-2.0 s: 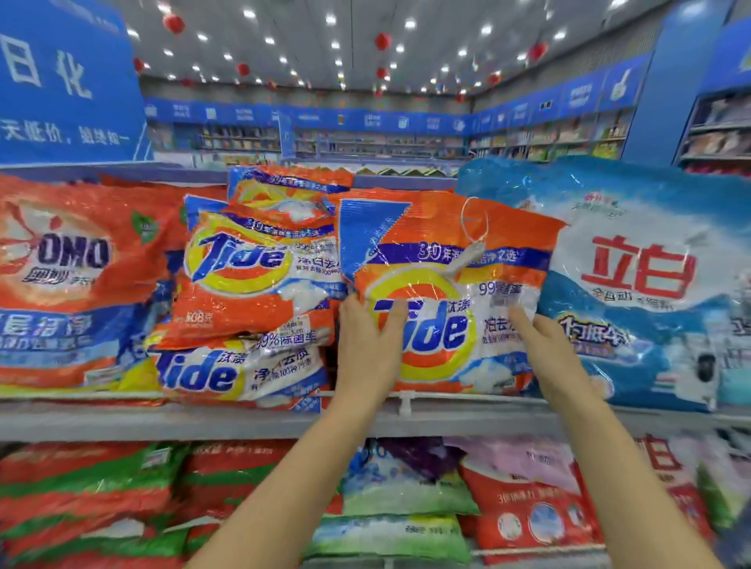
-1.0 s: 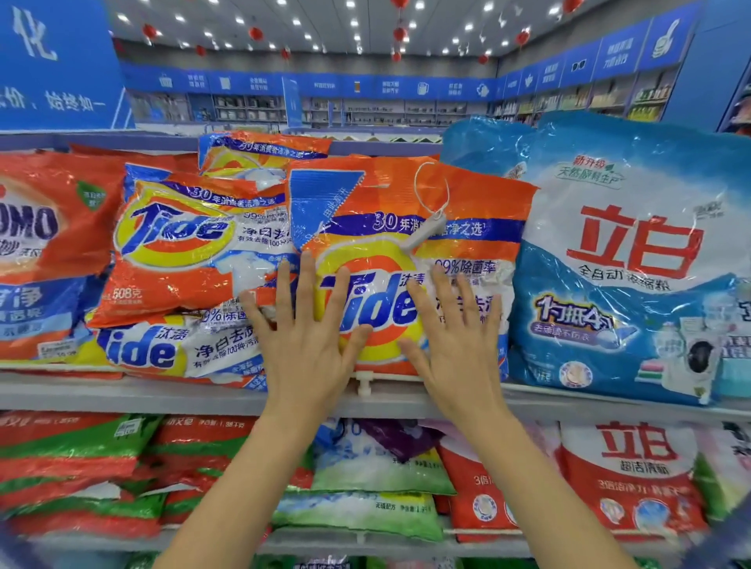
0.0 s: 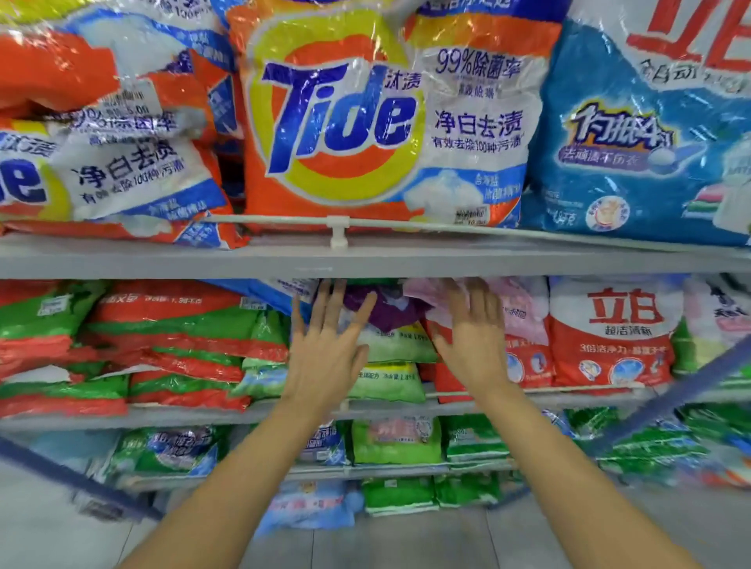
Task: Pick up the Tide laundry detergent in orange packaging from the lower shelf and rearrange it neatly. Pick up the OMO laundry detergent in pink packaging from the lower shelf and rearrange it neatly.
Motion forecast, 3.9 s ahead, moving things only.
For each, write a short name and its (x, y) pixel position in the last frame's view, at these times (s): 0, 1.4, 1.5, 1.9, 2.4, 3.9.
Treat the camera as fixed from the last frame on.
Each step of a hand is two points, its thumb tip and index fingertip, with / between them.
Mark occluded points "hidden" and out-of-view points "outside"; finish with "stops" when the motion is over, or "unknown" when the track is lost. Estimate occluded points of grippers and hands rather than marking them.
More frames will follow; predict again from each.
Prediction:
pink and blue OMO detergent bag: (493, 305) (518, 365) (514, 386) (623, 433) (747, 475) hidden
left hand: (361, 341)/(364, 291) (448, 397)/(410, 312) (485, 420)/(453, 323) (450, 364)/(466, 341) (474, 418)/(456, 322) unknown
right hand: (435, 328)/(448, 287) (550, 317)/(549, 288) (537, 305)/(555, 289) (590, 273)/(629, 294) (620, 197)/(621, 216) unknown

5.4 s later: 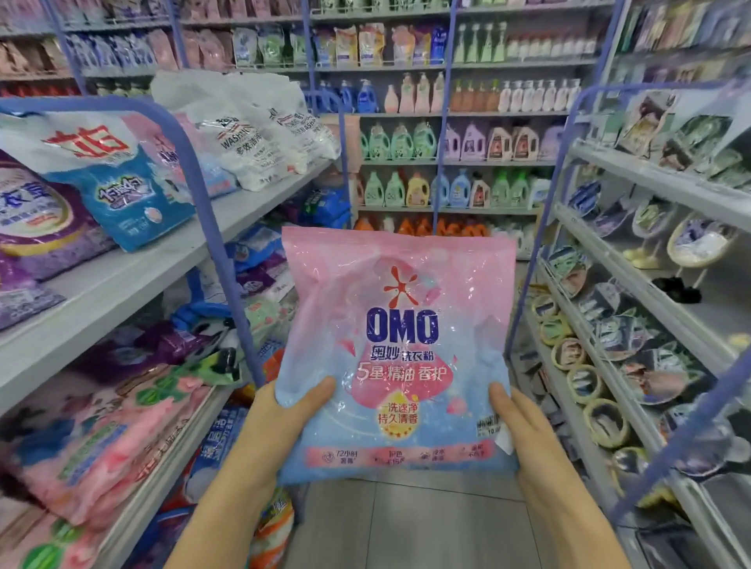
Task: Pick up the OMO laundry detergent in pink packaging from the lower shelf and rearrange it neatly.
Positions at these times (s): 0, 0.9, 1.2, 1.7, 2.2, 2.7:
pink and blue OMO detergent bag: (399, 352) (386, 253) (358, 232) (258, 191) (162, 171) (168, 181)
left hand: (330, 383)/(333, 379) (355, 231)/(354, 251) (330, 206)/(324, 233) (263, 172)/(259, 188) (183, 158)/(184, 165) (178, 169)/(179, 177)
right hand: (486, 385)/(458, 382) (422, 240)/(414, 244) (391, 221)/(385, 222) (309, 166)/(305, 168) (237, 161)/(238, 163) (226, 151)/(225, 167)

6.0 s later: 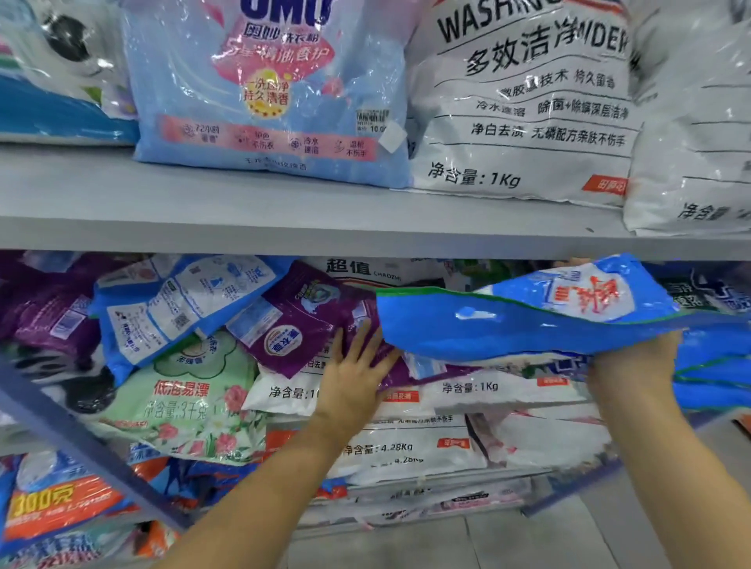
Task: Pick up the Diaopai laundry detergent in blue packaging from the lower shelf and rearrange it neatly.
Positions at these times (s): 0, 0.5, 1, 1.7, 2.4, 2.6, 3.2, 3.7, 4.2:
blue Diaopai detergent bag: hidden hidden (540, 349) outside outside outside outside outside outside
left hand: (393, 390)/(398, 339) (398, 380)/(401, 327) (442, 432)/(436, 393) outside outside outside outside (183, 142)/(159, 85) outside

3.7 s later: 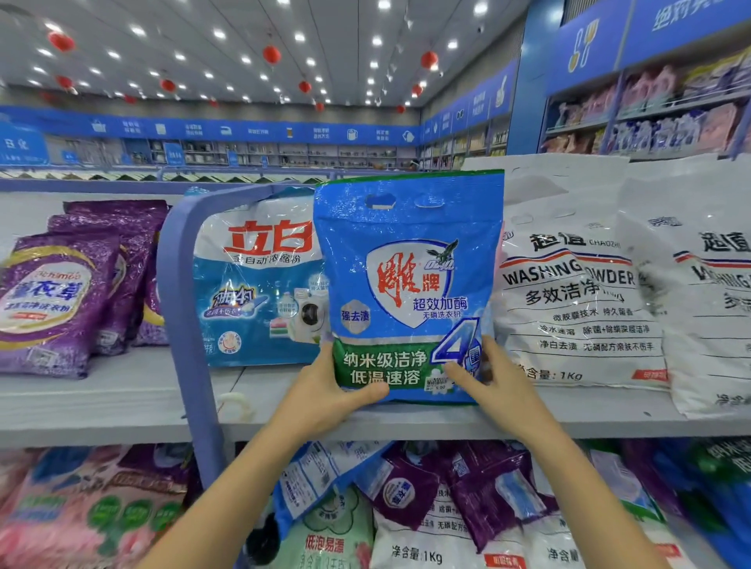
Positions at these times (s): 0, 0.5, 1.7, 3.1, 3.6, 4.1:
blue Diaopai detergent bag: (408, 290) (396, 283) outside outside outside outside
left hand: (389, 381)/(362, 340) (365, 393)/(324, 336) unknown
right hand: (443, 365)/(456, 343) (447, 398)/(458, 333) outside outside outside outside

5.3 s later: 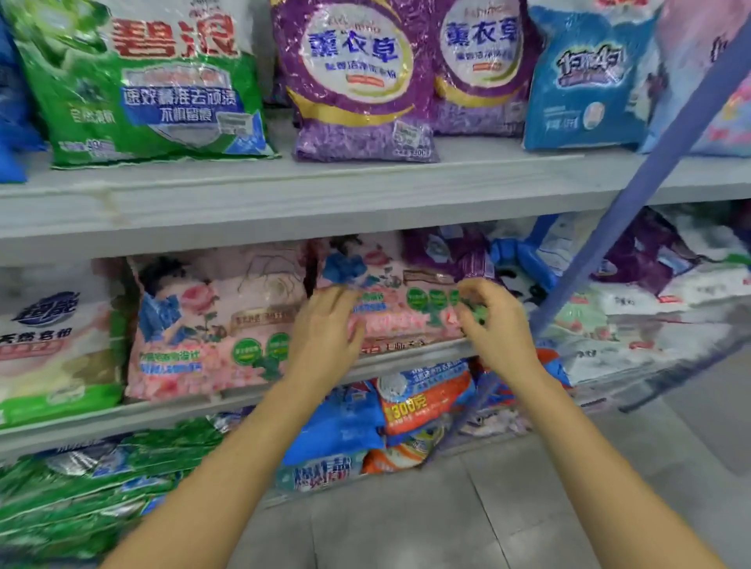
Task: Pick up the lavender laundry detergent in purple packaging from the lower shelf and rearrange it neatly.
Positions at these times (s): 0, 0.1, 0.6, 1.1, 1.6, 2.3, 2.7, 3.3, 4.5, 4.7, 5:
purple lavender detergent bag: (448, 251) (448, 251) (449, 251) (467, 253) (505, 285) (448, 184) (340, 51) outside (479, 68) (477, 66) (484, 67)
left hand: (356, 328)/(355, 303) (374, 320)/(369, 300) (390, 322)/(378, 287) (389, 322)/(378, 286) (417, 322)/(391, 282) (440, 303)/(417, 247) (312, 162)/(294, 104) (377, 43)/(364, 29) (465, 67)/(443, 38) (466, 68)/(440, 34) (489, 49)/outside
right hand: (459, 306)/(456, 289) (457, 296)/(456, 280) (414, 268)/(426, 234) (459, 251)/(455, 265) (539, 229)/(516, 247) (563, 11)/(518, 39) outside outside/(460, 40) (544, 71)/(550, 43) (547, 68)/(561, 35) (539, 96)/(572, 33)

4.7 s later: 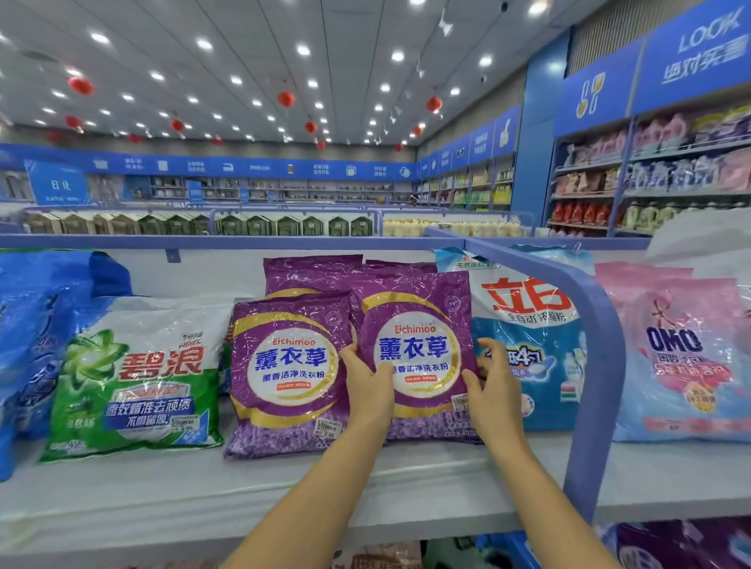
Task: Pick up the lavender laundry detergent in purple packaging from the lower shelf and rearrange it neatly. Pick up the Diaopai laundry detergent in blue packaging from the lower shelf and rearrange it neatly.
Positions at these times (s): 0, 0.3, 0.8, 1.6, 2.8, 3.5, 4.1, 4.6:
blue Diaopai detergent bag: (480, 552) (480, 552) (480, 552) (480, 552) (480, 552) outside outside outside
left hand: (388, 368)/(368, 343) (394, 365)/(363, 308) (425, 428)/(409, 354) (416, 423)/(411, 368) outside outside outside outside
right hand: (465, 366)/(474, 339) (453, 395)/(472, 347) (431, 411)/(454, 355) (448, 419)/(452, 377) outside/(545, 541) outside/(594, 556) outside outside

